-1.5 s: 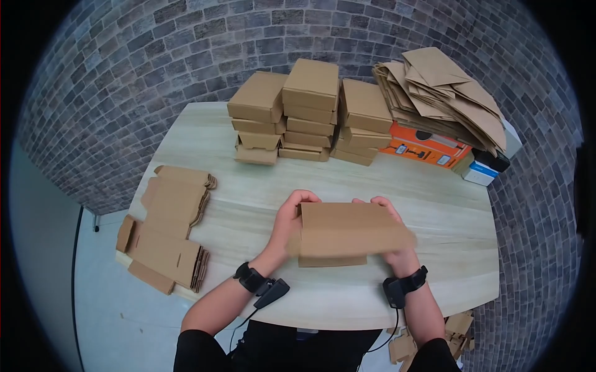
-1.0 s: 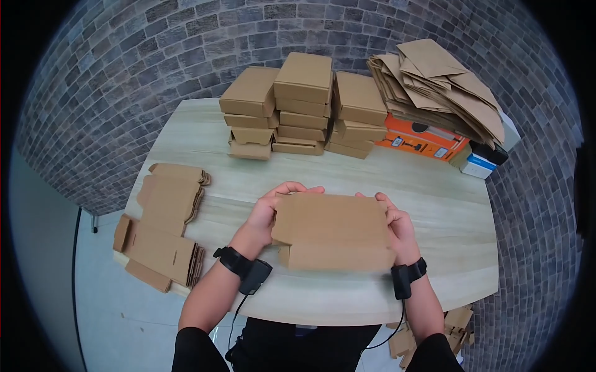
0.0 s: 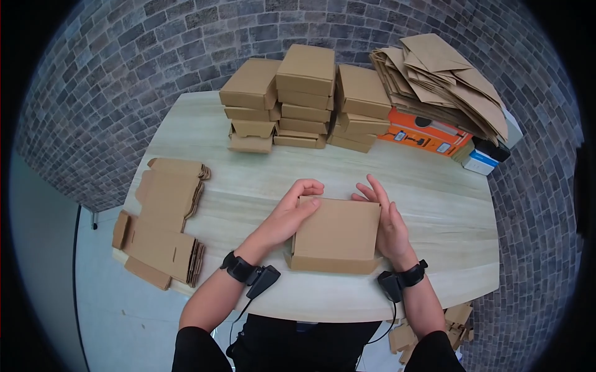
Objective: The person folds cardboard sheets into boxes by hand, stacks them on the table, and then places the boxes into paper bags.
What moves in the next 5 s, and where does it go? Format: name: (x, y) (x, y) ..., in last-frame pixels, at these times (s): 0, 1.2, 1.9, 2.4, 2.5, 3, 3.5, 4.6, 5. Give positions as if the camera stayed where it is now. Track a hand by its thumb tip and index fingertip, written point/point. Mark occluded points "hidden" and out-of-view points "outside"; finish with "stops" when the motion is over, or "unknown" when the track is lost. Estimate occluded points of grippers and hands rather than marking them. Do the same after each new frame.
brown cardboard mailer box: (336, 233) (350, 197) (346, 195) (346, 193) (347, 195) (338, 197) (375, 61) (360, 60) (360, 60)
left hand: (317, 201)/(324, 189) (332, 212)/(310, 164) (320, 196)/(309, 166) (312, 196)/(309, 165) (312, 196)/(310, 166) (320, 213)/(323, 182) (394, 86)/(415, 63) (127, 226)/(123, 221) (130, 229)/(127, 224)
right hand: (391, 201)/(367, 179) (384, 198)/(377, 182) (387, 195)/(385, 174) (385, 195)/(383, 178) (386, 196)/(382, 182) (403, 193)/(391, 175) (400, 187)/(386, 182) (391, 188)/(381, 184) (391, 188)/(381, 184)

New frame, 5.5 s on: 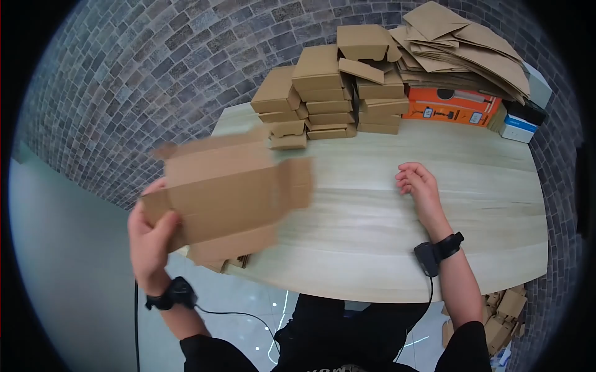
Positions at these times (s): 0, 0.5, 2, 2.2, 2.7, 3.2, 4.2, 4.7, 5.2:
brown cardboard mailer box: (226, 193) (357, 147) (369, 211) (371, 209) (354, 197) (364, 197) (379, 179) stops
left hand: (179, 212)/(175, 179) (326, 187)/(325, 149) (349, 192)/(348, 175) (347, 187)/(347, 175) (324, 171)/(333, 163) (329, 174)/(345, 170) (342, 182)/(329, 152) (331, 177)/(329, 154) (328, 174)/(330, 152)
right hand: (408, 170)/(399, 168) (405, 186)/(392, 162) (405, 171)/(389, 157) (405, 167)/(392, 153) (387, 201)/(384, 161) (370, 212)/(383, 162) (402, 177)/(408, 149) (405, 174)/(407, 150) (408, 173)/(408, 149)

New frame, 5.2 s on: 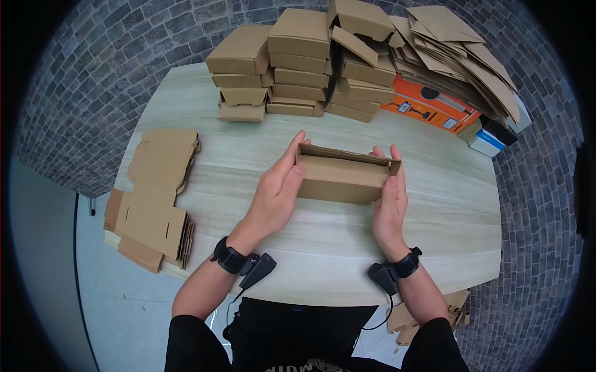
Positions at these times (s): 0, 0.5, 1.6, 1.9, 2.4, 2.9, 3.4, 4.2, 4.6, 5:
brown cardboard mailer box: (346, 175) (342, 176) (344, 178) (336, 180) (214, 8) (240, 31) stops
brown cardboard mailer box: (153, 198) (153, 198) (153, 198) (153, 198) (153, 198) (153, 198) (150, 202) (141, 190) (251, 117) (343, 152)
left hand: (299, 163)/(301, 134) (293, 170)/(300, 137) (307, 190)/(310, 155) (309, 200)/(311, 163) (191, 29)/(182, 3) (122, 98)/(124, 89) (118, 224)/(117, 220) (93, 199)/(96, 185) (185, 190)/(187, 135) (300, 187)/(312, 149)
right hand: (395, 175)/(393, 146) (397, 175)/(389, 148) (393, 186)/(379, 153) (400, 188)/(380, 147) (399, 164)/(385, 151) (396, 162)/(379, 157) (397, 161)/(381, 153) (395, 166)/(384, 159) (386, 178)/(364, 164) (385, 187)/(375, 153)

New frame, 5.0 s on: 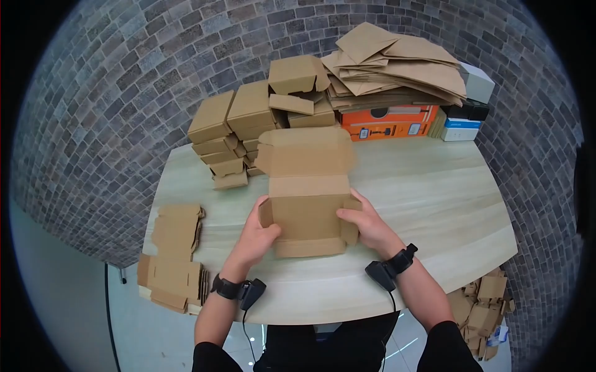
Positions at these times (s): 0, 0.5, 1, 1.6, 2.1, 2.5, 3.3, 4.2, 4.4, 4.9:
brown cardboard mailer box: (308, 193) (312, 233) (312, 235) (319, 241) (318, 248) (318, 251) (303, 231) (317, 212) (313, 215) (308, 218)
left hand: (274, 227)/(277, 197) (271, 226)/(276, 205) (282, 220)/(282, 208) (263, 231)/(279, 206) (274, 216)/(285, 210) (290, 225)/(292, 212) (267, 211)/(278, 206) (281, 222)/(276, 200) (280, 220)/(276, 202) (272, 219)/(274, 205)
right hand: (337, 210)/(328, 186) (355, 208)/(332, 186) (329, 209)/(323, 203) (348, 214)/(344, 203) (343, 213)/(331, 212) (348, 192)/(325, 190) (314, 236)/(313, 192) (345, 202)/(338, 194) (334, 208)/(332, 185) (320, 218)/(326, 185)

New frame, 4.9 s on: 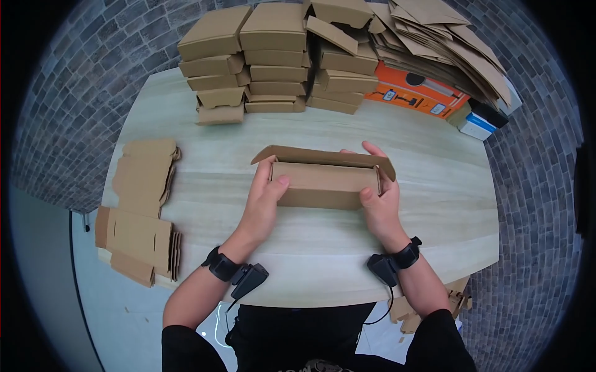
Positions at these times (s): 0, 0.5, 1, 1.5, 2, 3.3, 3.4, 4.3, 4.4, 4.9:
brown cardboard mailer box: (339, 14) (339, 14) (339, 14) (339, 14) (339, 14) (339, 14) (339, 14) (343, 11) (340, 12) outside
brown cardboard mailer box: (324, 179) (327, 183) (333, 180) (332, 175) (329, 173) outside outside (269, 10) stops
left hand: (284, 176)/(284, 155) (290, 178)/(286, 147) (296, 178)/(286, 139) (301, 173)/(280, 128) (297, 172)/(291, 145) (218, 8)/outside (224, 2)/outside (364, 16)/outside (359, 15)/outside unknown
right hand: (360, 189)/(363, 144) (369, 176)/(366, 159) (386, 169)/(376, 136) (377, 173)/(386, 131) (386, 164)/(369, 159) (386, 155)/(375, 147) (384, 155)/(372, 149) (382, 159)/(372, 152) (382, 159)/(373, 151) (395, 154)/(376, 145)

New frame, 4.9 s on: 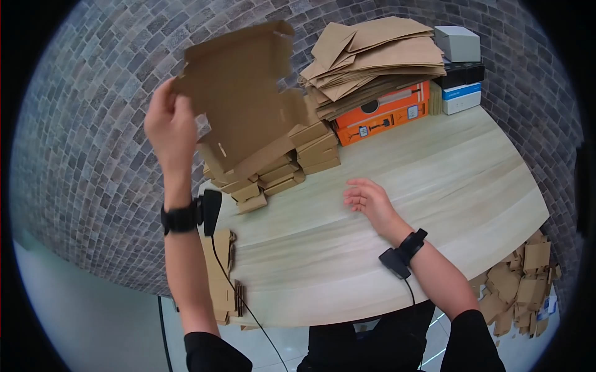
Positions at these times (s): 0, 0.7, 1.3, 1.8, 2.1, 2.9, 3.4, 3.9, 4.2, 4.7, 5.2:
brown cardboard mailer box: (242, 102) (314, 203) (336, 226) (335, 227) (338, 234) (330, 227) (335, 219) (334, 210) stops
left hand: (183, 94)/(180, 77) (247, 207)/(246, 195) (295, 230)/(292, 209) (282, 236)/(281, 208) (292, 237)/(286, 207) (285, 223)/(285, 208) (275, 221)/(298, 214) (293, 227)/(280, 208) (287, 225)/(274, 205) (281, 223)/(275, 208) (279, 224)/(276, 206)
right hand: (359, 184)/(348, 183) (345, 219)/(331, 195) (344, 202)/(336, 192) (360, 210)/(337, 188) (358, 217)/(338, 196) (336, 209)/(325, 186) (331, 218)/(333, 190) (341, 207)/(341, 191) (334, 205)/(339, 176) (334, 204)/(336, 178) (339, 203)/(331, 183)

